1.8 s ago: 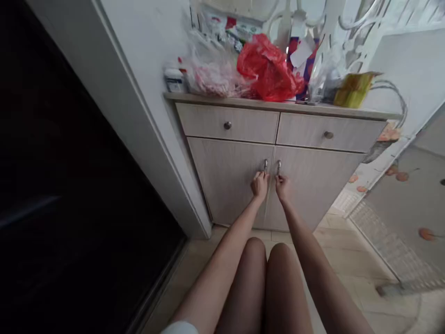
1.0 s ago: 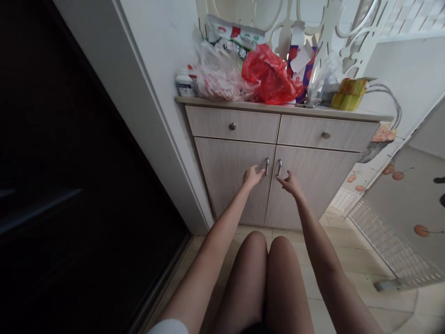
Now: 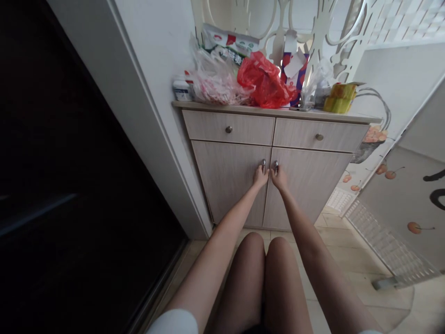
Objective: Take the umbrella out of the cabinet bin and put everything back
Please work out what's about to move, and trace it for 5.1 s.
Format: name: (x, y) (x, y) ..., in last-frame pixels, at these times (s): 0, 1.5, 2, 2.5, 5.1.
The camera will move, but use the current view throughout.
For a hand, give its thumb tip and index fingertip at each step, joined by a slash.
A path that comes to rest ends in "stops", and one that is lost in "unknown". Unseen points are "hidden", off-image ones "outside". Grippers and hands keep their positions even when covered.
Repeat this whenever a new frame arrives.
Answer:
light wood cabinet door: (232, 186) (165, 209) (155, 207) stops
light wood cabinet door: (306, 190) hidden (354, 213) stops
white storage box shell: hidden (269, 159) (269, 159) (269, 161) (230, 161)
left hand: (266, 170)/(265, 167) (117, 219)/(126, 220) (248, 174)/(247, 167) (254, 165)/(254, 156) (228, 164)/(228, 160)

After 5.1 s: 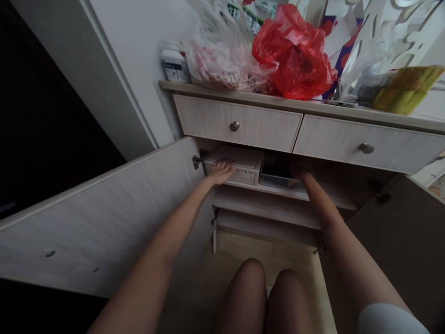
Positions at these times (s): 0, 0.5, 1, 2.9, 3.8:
light wood cabinet door: (122, 232) (122, 232) (122, 232) (155, 239) (235, 202)
light wood cabinet door: (396, 255) (396, 255) (396, 255) hidden (338, 226)
white storage box shell: (235, 165) (234, 166) (234, 166) (232, 174) (232, 174)
left hand: (233, 168)/(233, 163) (234, 168)/(233, 163) (234, 168)/(233, 163) (60, 286)/(95, 259) (271, 202)/(272, 201)
right hand: (284, 162)/(288, 165) (286, 173)/(289, 161) (319, 174)/(335, 164) unknown

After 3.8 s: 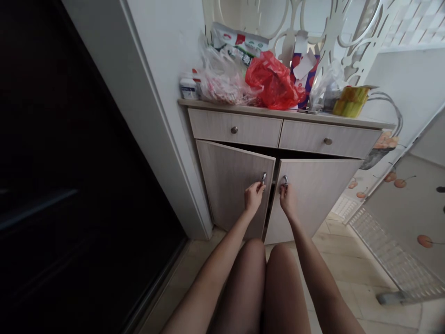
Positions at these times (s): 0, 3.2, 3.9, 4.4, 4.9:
light wood cabinet door: (235, 190) (235, 190) (213, 209) (177, 210) (161, 206)
light wood cabinet door: (313, 199) (312, 201) (340, 224) (361, 230) (384, 237)
left hand: (263, 186)/(264, 186) (265, 181)/(266, 181) (203, 219)/(202, 219) (147, 222)/(145, 224) (226, 193)/(222, 186)
right hand: (282, 186)/(280, 188) (283, 178)/(281, 184) (368, 240)/(355, 250) unknown

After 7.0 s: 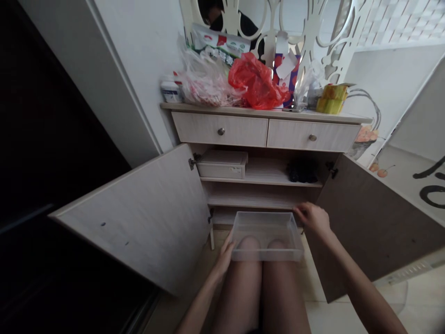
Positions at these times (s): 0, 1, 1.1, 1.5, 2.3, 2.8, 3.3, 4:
dark patterned folded umbrella: hidden (289, 173) (288, 175) (270, 227) (267, 223) (266, 223) (266, 225) hidden
right hand: (295, 209)/(296, 209) (296, 178)/(297, 179) (296, 183)/(297, 183) (290, 229)/(284, 222) (296, 178)/(297, 174) (300, 181)/(303, 176) unknown

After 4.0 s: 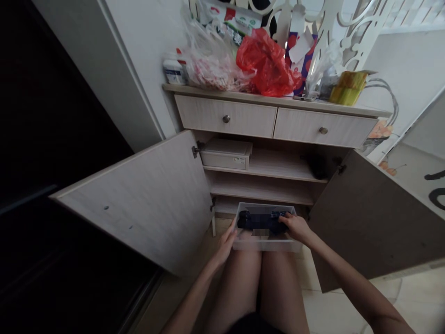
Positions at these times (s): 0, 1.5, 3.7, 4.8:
white storage box shell: (226, 155) (226, 155) hidden (232, 182)
clear plastic bin: (267, 228) (270, 228) (269, 228) (294, 190)
navy folded umbrella: (264, 221) (269, 226) (268, 226) (295, 189)
black folded umbrella with light markings: (318, 166) (305, 181) (271, 236) (295, 197)
right hand: (288, 228)/(279, 223) (316, 194)/(317, 190) (298, 221)/(288, 219) (322, 191)/(316, 191)

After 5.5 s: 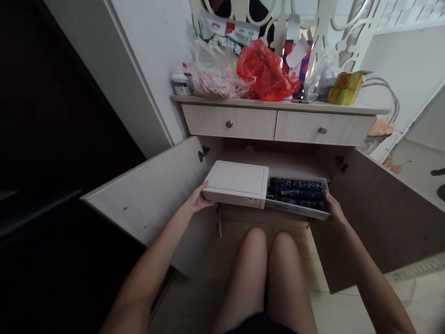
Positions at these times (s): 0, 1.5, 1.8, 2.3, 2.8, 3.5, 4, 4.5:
light wood cabinet door: (160, 199) (160, 199) (160, 199) (160, 199) (160, 199) (160, 199) (160, 199) (183, 202)
light wood cabinet door: (375, 221) (375, 221) (375, 221) (375, 221) (375, 221) (375, 221) (375, 221) (362, 219)
white storage box shell: (237, 184) (271, 167) (270, 167) (271, 159) (271, 154) stops
left hand: (208, 182)/(213, 186) (248, 160)/(252, 168) (248, 172)/(242, 169) (253, 166)/(252, 166) (254, 161)/(253, 162) (253, 161)/(252, 161) unknown
right hand: (324, 191)/(321, 191) (303, 155)/(289, 161) (299, 170)/(299, 167) (290, 166)/(292, 168) (289, 160)/(291, 162) (291, 164)/(294, 163) unknown

